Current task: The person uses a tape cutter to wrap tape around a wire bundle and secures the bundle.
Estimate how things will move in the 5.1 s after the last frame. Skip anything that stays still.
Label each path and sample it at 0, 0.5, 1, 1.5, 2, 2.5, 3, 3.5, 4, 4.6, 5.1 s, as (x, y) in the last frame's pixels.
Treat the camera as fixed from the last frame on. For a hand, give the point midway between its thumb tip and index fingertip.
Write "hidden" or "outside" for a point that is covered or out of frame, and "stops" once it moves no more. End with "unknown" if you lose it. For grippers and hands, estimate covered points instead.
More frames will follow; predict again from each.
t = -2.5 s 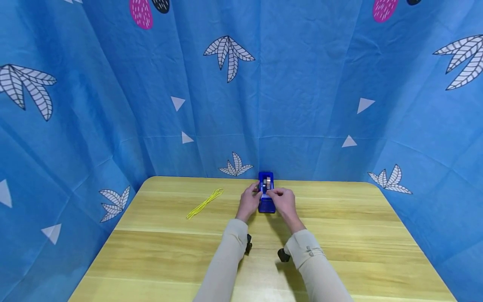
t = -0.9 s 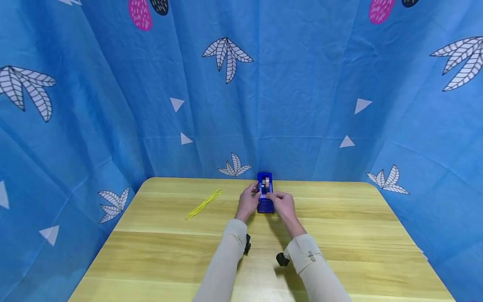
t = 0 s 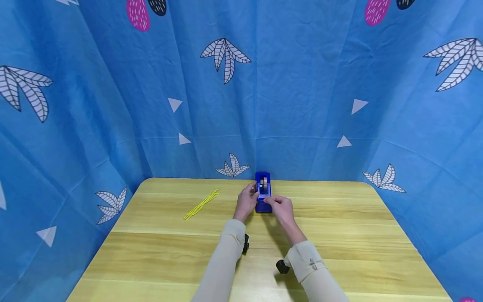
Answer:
clear tape strip: hidden hidden hidden (264, 203) (265, 207) (265, 211) (265, 213) (265, 216) (265, 220) (265, 224) (265, 226)
right hand: (266, 199) (266, 202) (267, 206) (266, 212) (266, 220) (265, 224) (265, 230) (265, 236) (266, 240) (264, 248) (266, 252)

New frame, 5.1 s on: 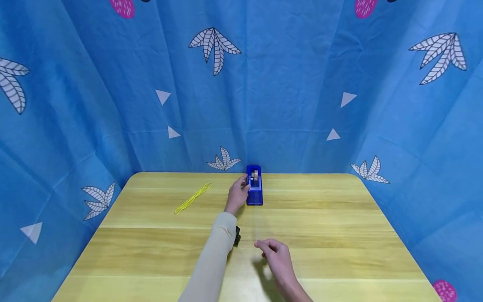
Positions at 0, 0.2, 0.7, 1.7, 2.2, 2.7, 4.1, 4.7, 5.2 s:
left hand: (249, 178) (249, 178) (249, 178) (249, 178) (249, 178) (236, 174) (188, 197) (191, 202) (192, 203)

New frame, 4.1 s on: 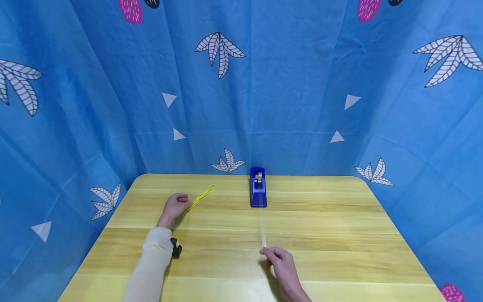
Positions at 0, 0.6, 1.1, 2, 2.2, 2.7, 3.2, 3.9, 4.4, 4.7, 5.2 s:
left hand: (193, 198) (195, 203) (196, 204) (196, 205) (196, 206) (196, 206) (196, 206) (196, 205) (195, 205) (194, 204) (201, 204)

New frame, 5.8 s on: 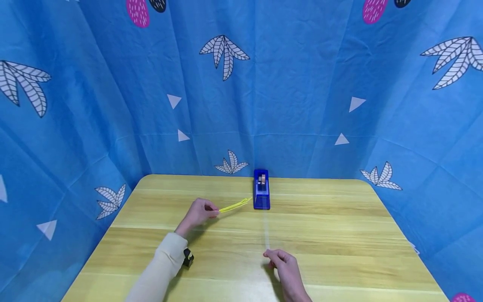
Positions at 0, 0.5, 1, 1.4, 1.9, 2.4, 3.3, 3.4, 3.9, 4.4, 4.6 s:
yellow wire bundle: (226, 209) (237, 215) (247, 224) (258, 230) (267, 237) (269, 241) stops
left hand: (220, 212) (231, 217) (240, 225) (250, 231) (257, 237) (258, 240) stops

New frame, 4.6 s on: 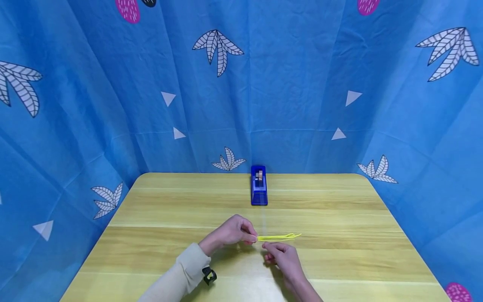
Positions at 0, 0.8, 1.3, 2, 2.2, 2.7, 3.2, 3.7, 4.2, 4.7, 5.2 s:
right hand: (265, 244) (264, 241) (263, 237) (262, 237) (264, 236) (273, 234) (287, 208) (272, 225) (273, 235) stops

